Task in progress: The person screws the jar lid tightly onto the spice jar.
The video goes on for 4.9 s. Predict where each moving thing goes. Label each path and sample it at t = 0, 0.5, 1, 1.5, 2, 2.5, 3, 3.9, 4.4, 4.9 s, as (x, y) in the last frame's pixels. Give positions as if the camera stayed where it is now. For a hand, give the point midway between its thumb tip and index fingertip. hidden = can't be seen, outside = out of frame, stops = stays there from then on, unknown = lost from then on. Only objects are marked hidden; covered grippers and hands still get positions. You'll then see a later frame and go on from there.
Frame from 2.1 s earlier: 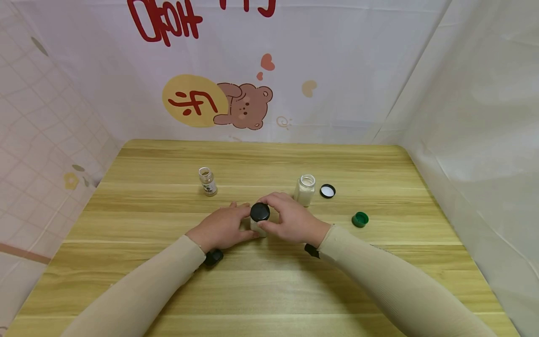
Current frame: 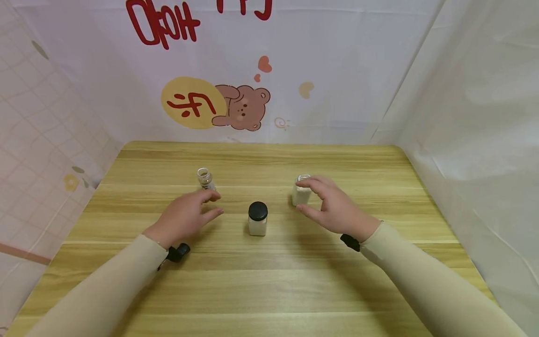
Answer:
green jar lid: (356, 218) (356, 218) (356, 218) (357, 218) (357, 218) (356, 217) (356, 216) (349, 196) (323, 176) (284, 166)
left hand: (221, 206) (198, 193) (201, 188) (207, 185) stops
right hand: (298, 197) (324, 193) (349, 210) (355, 219) (356, 221) (357, 220) (357, 220) (349, 201) (324, 181) (288, 171)

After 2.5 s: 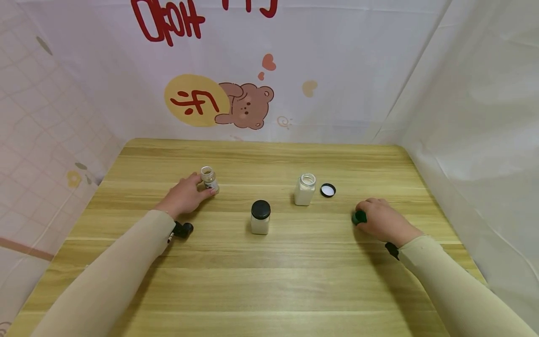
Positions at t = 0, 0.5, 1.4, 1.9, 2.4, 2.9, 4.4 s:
green jar lid: (360, 217) (359, 216) (353, 195) (327, 175) (288, 165) (254, 159) (217, 167)
right hand: (360, 219) (360, 219) (352, 200) (328, 180) (291, 170) (257, 162) (222, 172)

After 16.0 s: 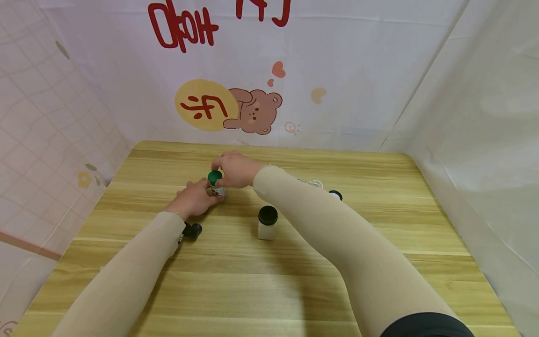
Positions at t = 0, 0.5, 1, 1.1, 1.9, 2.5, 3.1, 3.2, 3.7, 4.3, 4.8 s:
right hand: (213, 179) (213, 180) (213, 180) (213, 179) (213, 179) (213, 180) (213, 180) (213, 180) (213, 175) (229, 157) (278, 139)

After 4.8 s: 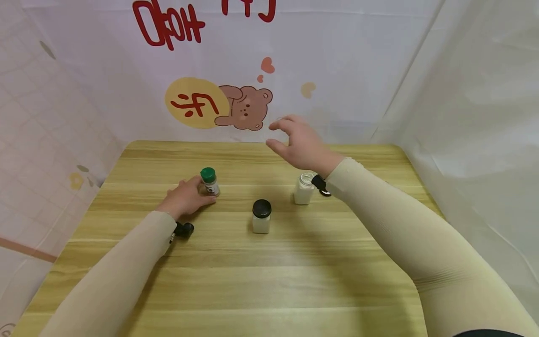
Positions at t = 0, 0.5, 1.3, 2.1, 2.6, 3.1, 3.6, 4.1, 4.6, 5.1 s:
left hand: (211, 189) (195, 192) (249, 194) (269, 207) (273, 197) (268, 172) (280, 169) (288, 174) (296, 183) (303, 187)
right hand: (268, 135) (313, 145) (330, 166) (333, 179) (332, 188) (330, 191) stops

